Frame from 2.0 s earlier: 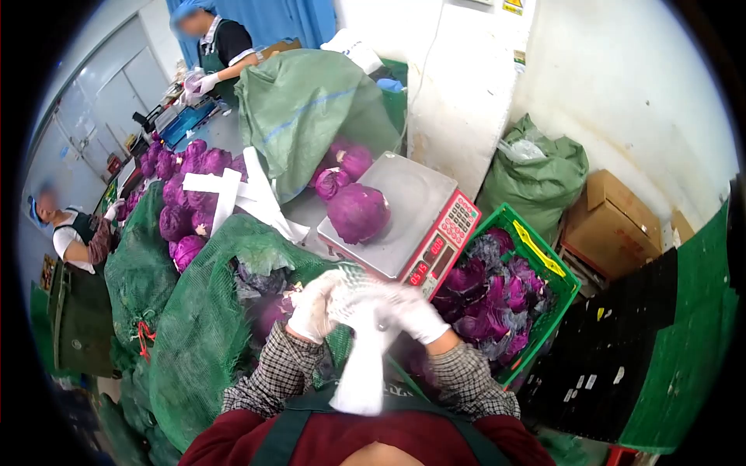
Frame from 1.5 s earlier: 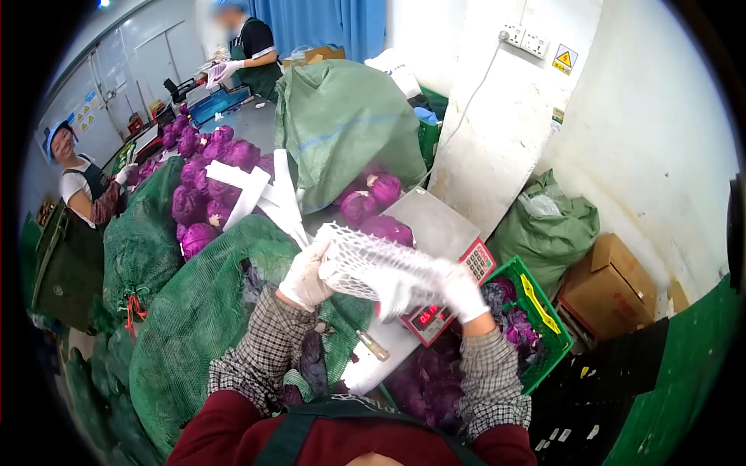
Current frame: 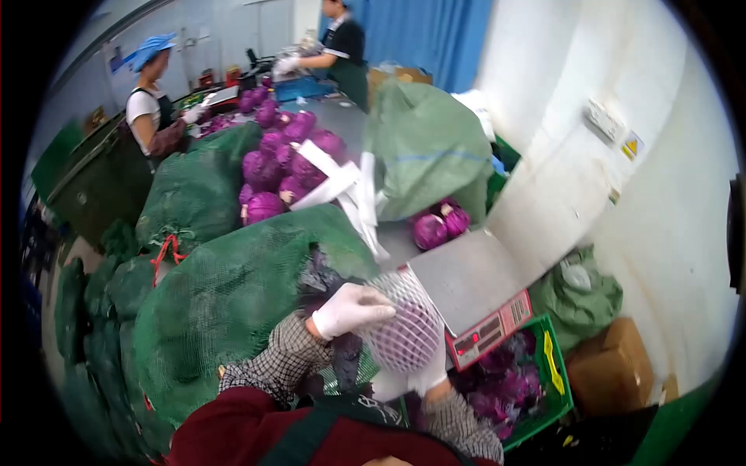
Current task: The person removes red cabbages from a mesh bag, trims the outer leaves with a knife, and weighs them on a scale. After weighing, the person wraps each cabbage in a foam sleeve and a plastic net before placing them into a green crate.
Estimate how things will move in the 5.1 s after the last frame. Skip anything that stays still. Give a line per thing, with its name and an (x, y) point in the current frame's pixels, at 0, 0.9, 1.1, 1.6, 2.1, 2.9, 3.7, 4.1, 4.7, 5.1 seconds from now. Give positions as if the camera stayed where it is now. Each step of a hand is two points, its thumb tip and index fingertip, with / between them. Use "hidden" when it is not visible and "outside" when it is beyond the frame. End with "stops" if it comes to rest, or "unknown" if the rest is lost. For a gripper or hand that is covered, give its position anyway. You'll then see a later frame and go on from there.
white foam net sleeve: (402, 326) (257, 155) (271, 136) stops
red cabbage: (403, 334) (258, 155) (273, 137) stops
red cabbage: hidden hidden hidden hidden (250, 312) (279, 325) (306, 356) (388, 375) stops
knife: hidden (393, 332) (393, 330) (398, 337) (414, 342) (380, 383) (336, 356) (415, 369) (404, 389) (403, 383)
green mesh bag: (245, 309) (245, 309) (245, 309) (245, 309) (254, 319) (266, 296) stops
left hand: (382, 305)/(384, 303) (251, 146)/(249, 147) (269, 124)/(259, 138) (298, 269)/(305, 258) (203, 260)/(184, 236) (290, 345)/(273, 299) (312, 380)/(299, 328) (371, 405)/(382, 343) (394, 393)/(391, 341) (398, 386)/(392, 340)
right hand: (430, 326)/(410, 313) (402, 335)/(402, 325) (405, 345)/(411, 335) (404, 364)/(416, 346) (414, 373)/(417, 369) (375, 384)/(371, 380) (330, 384)/(330, 380) (397, 391)/(395, 383) (405, 409)/(407, 405) (408, 397)/(411, 394)

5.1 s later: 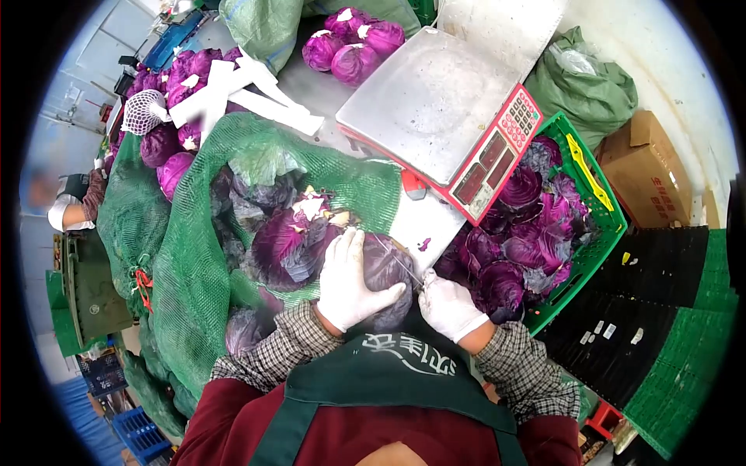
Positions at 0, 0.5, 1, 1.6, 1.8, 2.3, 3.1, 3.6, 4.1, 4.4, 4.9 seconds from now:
red cabbage: (379, 280) (356, 287) (362, 298) (365, 311) (342, 309) (351, 295) (386, 277) (368, 269) (403, 273) (408, 293) (408, 287)
knife: (410, 274) (388, 262) (397, 261) (408, 260) (390, 253) (553, 250) (443, 249) (563, 252) (443, 268) (432, 282) (431, 245)
left hand: (398, 291)/(359, 233) (370, 316)/(333, 257) (371, 329)/(346, 255) (380, 337)/(350, 285) (348, 341)/(307, 278) (363, 301)/(317, 250) (387, 315)/(358, 248) (358, 294)/(345, 242) (410, 310)/(374, 234) (417, 329)/(397, 257) (416, 324)/(392, 257)
right hand: (423, 290)/(427, 282) (386, 296)/(390, 268) (429, 294)/(428, 274) (406, 279)/(408, 270) (395, 283)/(396, 267) (535, 267)/(559, 246) (445, 270)/(448, 265) (534, 272)/(553, 251) (424, 300)/(434, 278) (436, 307)/(438, 279) (438, 266)/(437, 254)

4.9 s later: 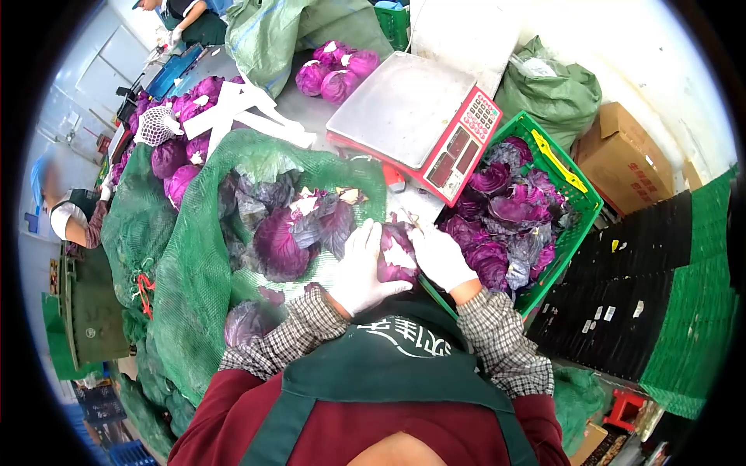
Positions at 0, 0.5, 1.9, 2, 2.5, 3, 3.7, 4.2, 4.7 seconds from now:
red cabbage: (394, 256) (354, 272) (386, 256) (391, 255) (397, 250) (379, 259) (370, 260) (352, 245) (324, 264)
knife: (413, 224) (408, 220) (413, 237) (413, 238) (405, 243) (437, 224) (482, 197) (415, 224) (356, 247)
left hand: (405, 291)/(377, 227) (358, 300)/(322, 242) (396, 296)/(354, 233) (407, 291)/(363, 229) (411, 281)/(374, 224) (378, 297)/(352, 232) (364, 291)/(360, 231) (348, 273)/(338, 217) (312, 298)/(299, 245)
right hand: (420, 241)/(419, 232) (416, 249)/(420, 235) (437, 239)/(439, 222) (418, 259)/(420, 232) (410, 265)/(419, 232) (437, 234)/(436, 238) (469, 237)/(479, 213) (444, 253)/(445, 249) (357, 288)/(363, 256)

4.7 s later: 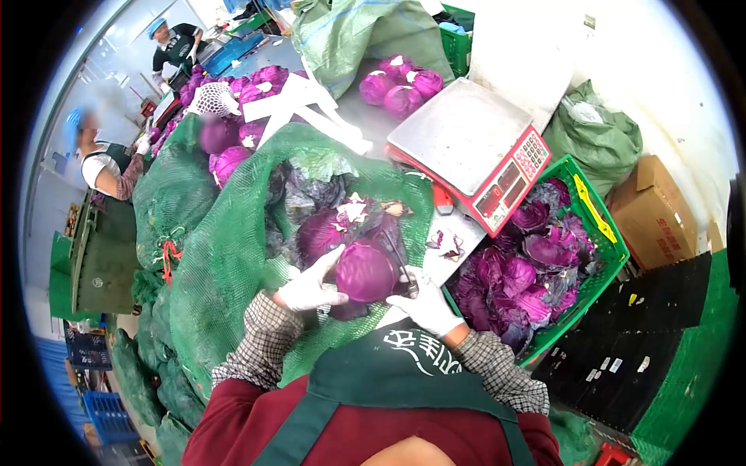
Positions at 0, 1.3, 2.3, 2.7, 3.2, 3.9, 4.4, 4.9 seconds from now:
red cabbage: (366, 270) (357, 287) (385, 273) (366, 288) (371, 267) (394, 274) (396, 271) (361, 284)
knife: (399, 260) hidden (421, 250) (399, 280) (405, 276) (413, 270) (402, 253) (413, 238)
left hand: (349, 300)/(344, 247) (357, 297)/(339, 258) (388, 297)/(358, 250) (361, 293)/(346, 256) (361, 284)/(354, 242) (403, 308)/(381, 244) (408, 298)/(379, 243) (358, 298)/(339, 256)
right hand: (392, 298)/(403, 269) (458, 271)/(465, 257) (410, 282)/(420, 270) (404, 294)/(406, 285) (479, 259)/(492, 235) (414, 291)/(421, 265) (412, 278)/(409, 264) (421, 275)/(423, 267)

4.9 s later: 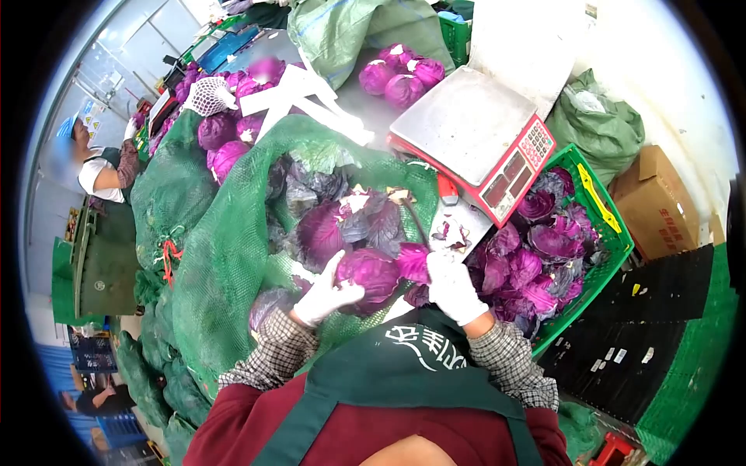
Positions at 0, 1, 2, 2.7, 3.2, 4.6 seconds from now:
red cabbage: (367, 278) (404, 264) (391, 267) (385, 273) (352, 273) (459, 103)
knife: (420, 230) (406, 252) (453, 232) (447, 223) (394, 256) (449, 268)
left hand: (365, 294)/(343, 250) (413, 284)/(401, 236) (391, 295)/(378, 235) (378, 306)/(366, 244) (363, 303)/(343, 241) (469, 124)/(425, 78)
right hand: (428, 268)/(430, 260) (419, 273)/(423, 263) (460, 256)/(459, 242) (440, 241)/(445, 235) (396, 279)/(394, 256) (447, 295)/(447, 280)

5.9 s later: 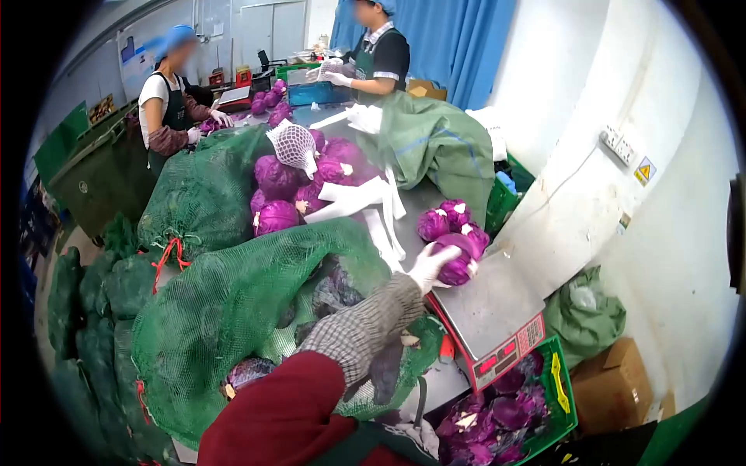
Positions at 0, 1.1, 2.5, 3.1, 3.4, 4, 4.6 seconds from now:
red cabbage: (452, 259) (296, 146) stops
red cabbage with dark outer leaves: (249, 377) hidden (313, 380) (333, 384) (366, 379) (371, 372) (365, 376)
knife: (421, 404) (403, 380) (381, 406) (398, 414) (416, 398) (399, 392) (398, 387)
left hand: (453, 250)/(455, 238) (284, 136)/(264, 145) (332, 403)/(308, 352) (332, 375)/(336, 365) (380, 388)/(350, 352) (383, 382)/(359, 353) (369, 403)/(357, 351)
right hand: (410, 433)/(407, 422) (391, 415)/(388, 405) (377, 425)/(373, 419) (392, 427)/(390, 419) (406, 421)/(409, 413) (399, 412)/(402, 411) (396, 393)/(406, 369)

